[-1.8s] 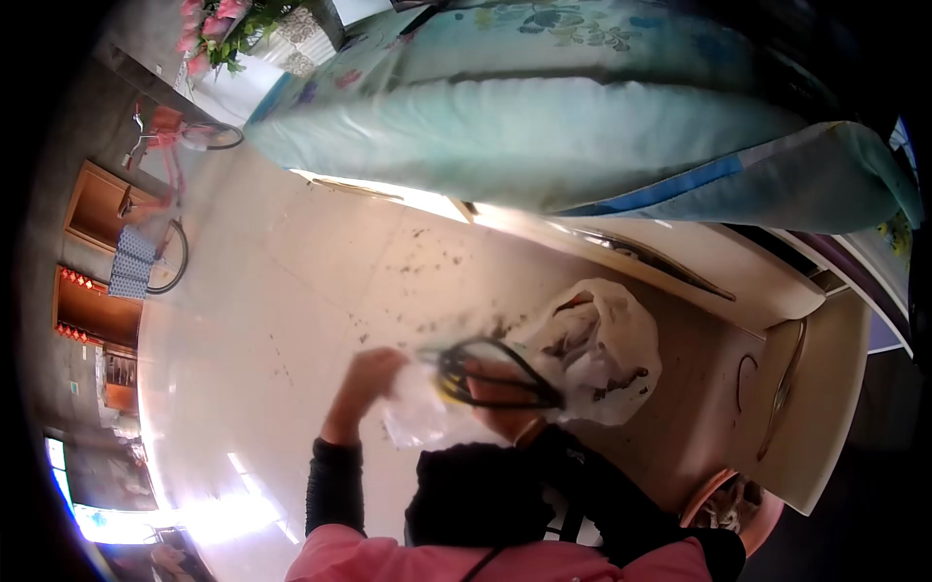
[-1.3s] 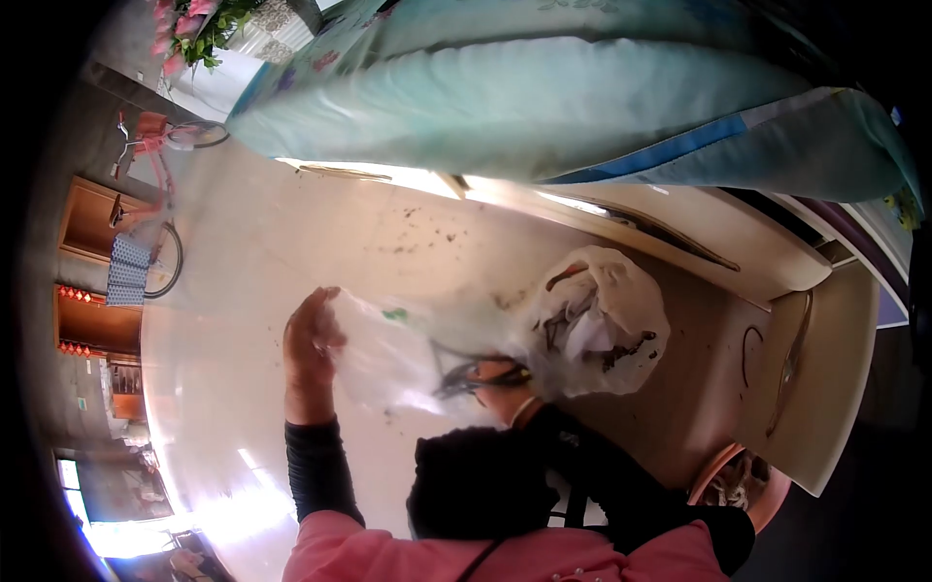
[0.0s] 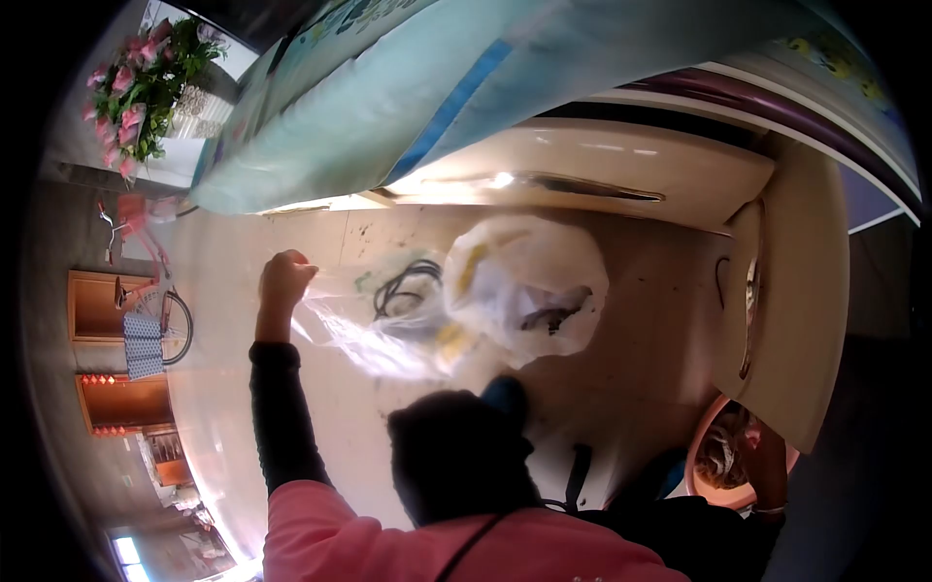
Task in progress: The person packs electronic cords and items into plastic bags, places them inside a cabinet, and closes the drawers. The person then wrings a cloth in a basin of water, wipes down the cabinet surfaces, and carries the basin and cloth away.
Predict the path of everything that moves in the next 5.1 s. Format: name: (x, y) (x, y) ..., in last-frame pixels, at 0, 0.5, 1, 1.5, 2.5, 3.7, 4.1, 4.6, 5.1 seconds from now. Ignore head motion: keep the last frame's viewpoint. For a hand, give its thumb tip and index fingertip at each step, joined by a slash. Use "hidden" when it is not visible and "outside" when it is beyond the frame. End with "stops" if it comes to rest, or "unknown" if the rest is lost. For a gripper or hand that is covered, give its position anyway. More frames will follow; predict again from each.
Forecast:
clear plastic bag: (382, 320) (415, 319) (394, 289) stops
cabinet door: (789, 298) (786, 297) (783, 277) (773, 304) stops
brown cloth: (721, 454) (721, 454) (721, 454) (736, 431) (772, 459) (793, 467) (790, 452) (806, 456) (799, 450)
left hand: (312, 268)/(304, 267) (394, 256)/(382, 252) (804, 454)/(823, 444) (766, 505)/(782, 499) (772, 448)/(775, 450) (785, 471)/(790, 439) (777, 476)/(785, 459) (803, 458)/(806, 443) (792, 479)/(798, 460)
right hand: (742, 437)/(745, 436) (730, 428)/(742, 397) (736, 415)/(758, 375) (731, 439)/(761, 423) (807, 473)/(804, 457) (828, 482)/(824, 456) (827, 452)/(826, 435) (853, 467)/(848, 401) (823, 434)/(837, 414)

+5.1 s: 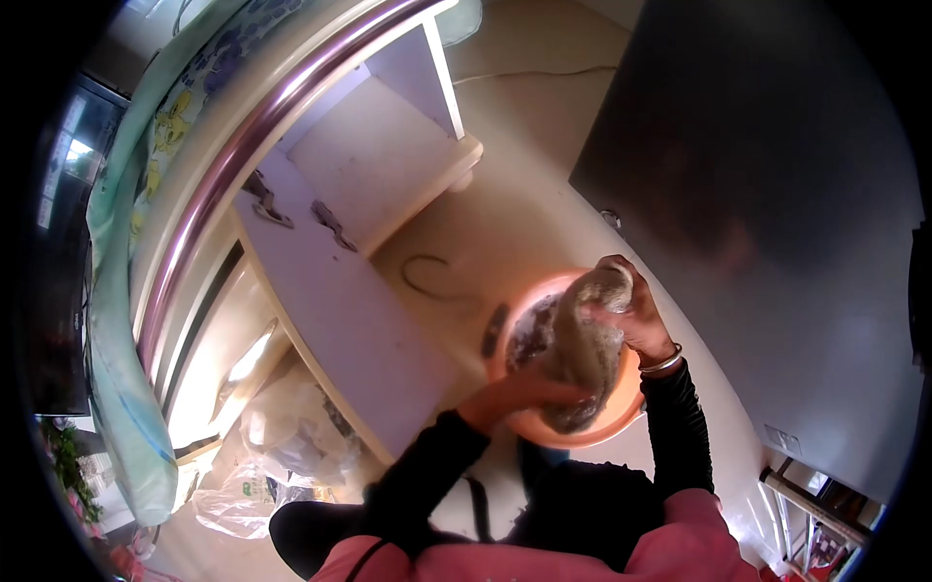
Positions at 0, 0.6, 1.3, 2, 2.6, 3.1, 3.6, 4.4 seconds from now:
brown cloth: (585, 346) (586, 354) (582, 352) (571, 313) (576, 367) (583, 370) (550, 341) (370, 151)
left hand: (591, 391)/(600, 353) (561, 372)/(586, 356) (593, 396)/(590, 356) (582, 380)/(560, 322) (555, 400)/(580, 375) (575, 436)/(580, 369) (574, 405)/(558, 388) (394, 428)/(395, 403)
right hand: (586, 313)/(596, 266) (650, 315)/(597, 240) (570, 314)/(584, 285) (586, 313)/(614, 248) (651, 330)/(573, 306) (573, 352)/(581, 310) (526, 346)/(543, 303) (348, 144)/(346, 100)

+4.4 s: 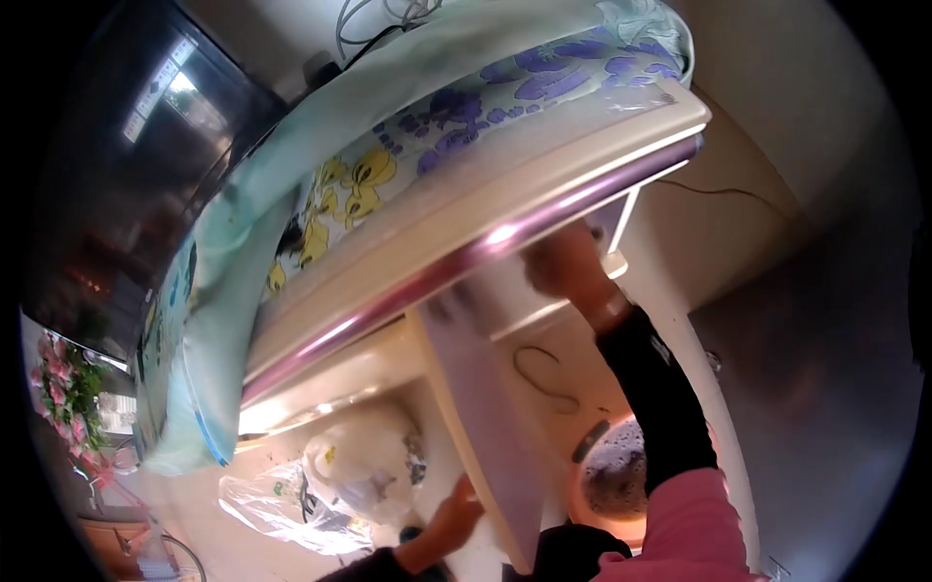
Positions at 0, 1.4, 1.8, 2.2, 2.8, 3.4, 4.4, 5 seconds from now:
cabinet door: (478, 422) (513, 288) (492, 399) (525, 306) (557, 351) (527, 323) (518, 406) (496, 414)
brown cloth: (546, 266) hidden (589, 307) (527, 276) (491, 289) (540, 278) (552, 292) (635, 371)
left hand: (480, 507)/(487, 488) (506, 462)/(416, 384) (496, 469)/(417, 390) (521, 473)/(424, 395) (531, 462)/(418, 382) (520, 463)/(414, 380) (503, 469)/(422, 387) (507, 476)/(427, 389)
right hand: (524, 249)/(531, 200) (533, 227)/(529, 216) (601, 328)/(605, 286) (536, 230)/(535, 195) (495, 269)/(477, 247) (540, 227)/(522, 208) (561, 290)/(546, 268) (632, 364)/(629, 343)

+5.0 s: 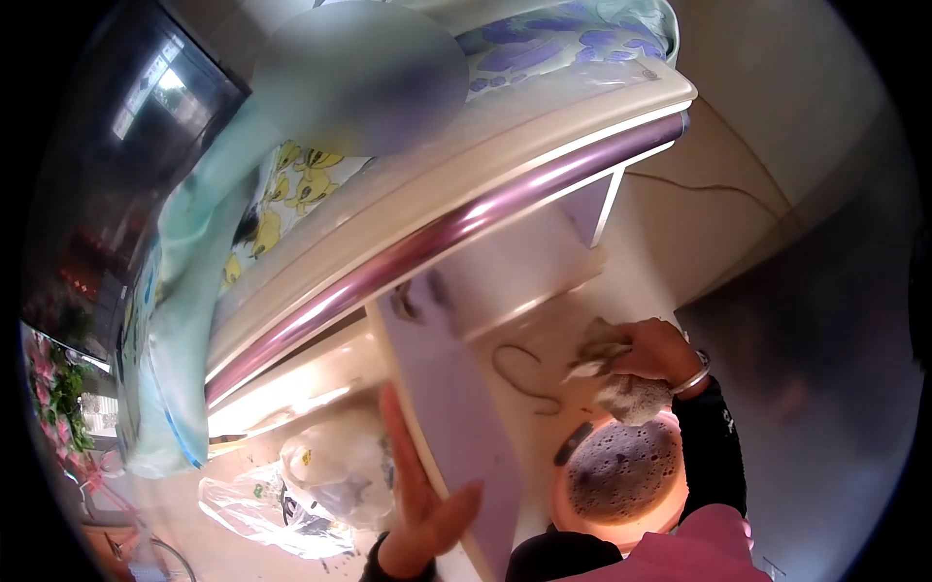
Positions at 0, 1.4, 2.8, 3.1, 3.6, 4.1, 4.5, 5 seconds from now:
cabinet door: (449, 422) (445, 407) (442, 412) (460, 424) (466, 437) (447, 435) stops
brown cloth: (619, 371) (557, 256) (444, 273) (486, 301) (550, 254) (615, 397) (636, 465) (628, 448)
left hand: (475, 487)/(389, 391) (480, 487)/(374, 385) (477, 482)/(394, 425) (486, 482)/(388, 386) (484, 484)/(392, 387) (467, 479)/(392, 387) (341, 436)/(323, 403) (319, 499)/(275, 452)
right hand: (615, 363)/(612, 342) (497, 247)/(488, 229) (431, 224)/(433, 211) (526, 319)/(499, 303) (569, 276)/(561, 256) (685, 464)/(676, 415) (661, 539)/(650, 506) (625, 531)/(618, 506)

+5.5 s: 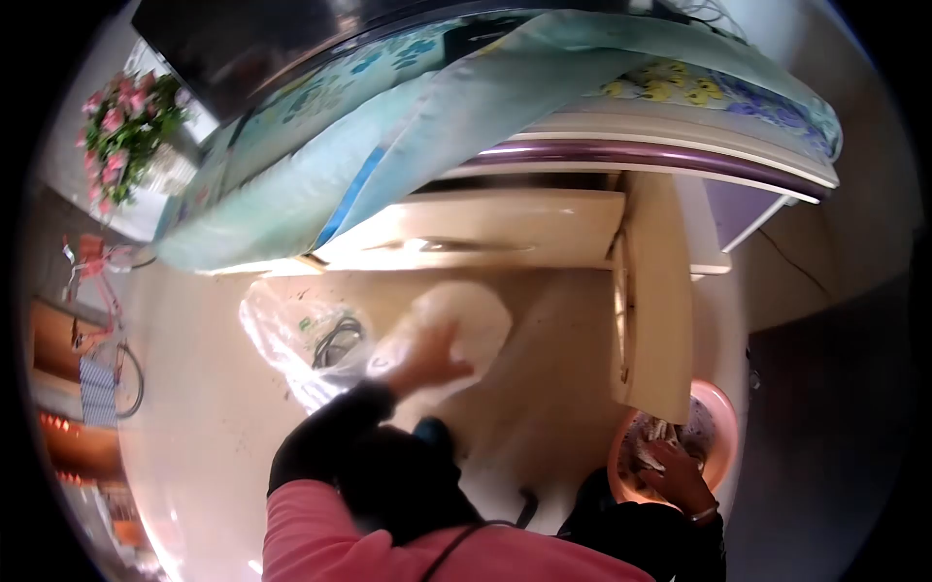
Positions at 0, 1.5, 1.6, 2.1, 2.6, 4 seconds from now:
clear plastic bag: (309, 342) (309, 342) (309, 342) (309, 342) (309, 342) (326, 362)
filled white plastic bag: (449, 332) (775, 519) (766, 513) (822, 391) (719, 206) hidden
left hand: (469, 373)/(454, 316) (769, 559)/(786, 544) (796, 544)/(805, 535) (801, 374)/(811, 325) (394, 391)/(396, 368) (407, 401)/(408, 397)
right hand: (647, 475)/(649, 448) (730, 533)/(779, 444) (743, 522)/(784, 442) (810, 412)/(830, 387) (721, 189)/(743, 185) (607, 428)/(604, 407)

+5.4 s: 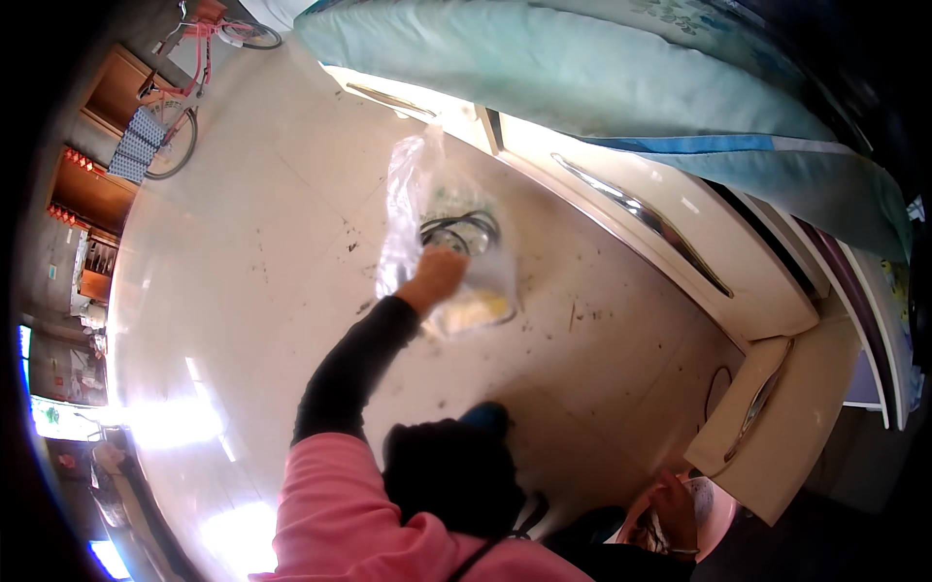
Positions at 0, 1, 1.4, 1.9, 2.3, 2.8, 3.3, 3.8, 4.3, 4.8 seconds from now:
coiled black cable: (460, 233) (470, 223) (472, 194) (882, 324) hidden hidden (829, 463) (843, 405) (838, 356) (822, 376)
clear plastic bag: (444, 247) (459, 267) (464, 233) (701, 286) hidden hidden (823, 460) (831, 400) (822, 344) (806, 357)
left hand: (460, 284)/(458, 271) (427, 226)/(423, 227) (416, 209)/(418, 209) unknown
right hand: (652, 495)/(661, 476) (656, 497)/(660, 481) (653, 502)/(661, 483) (716, 536)/(817, 408) unknown

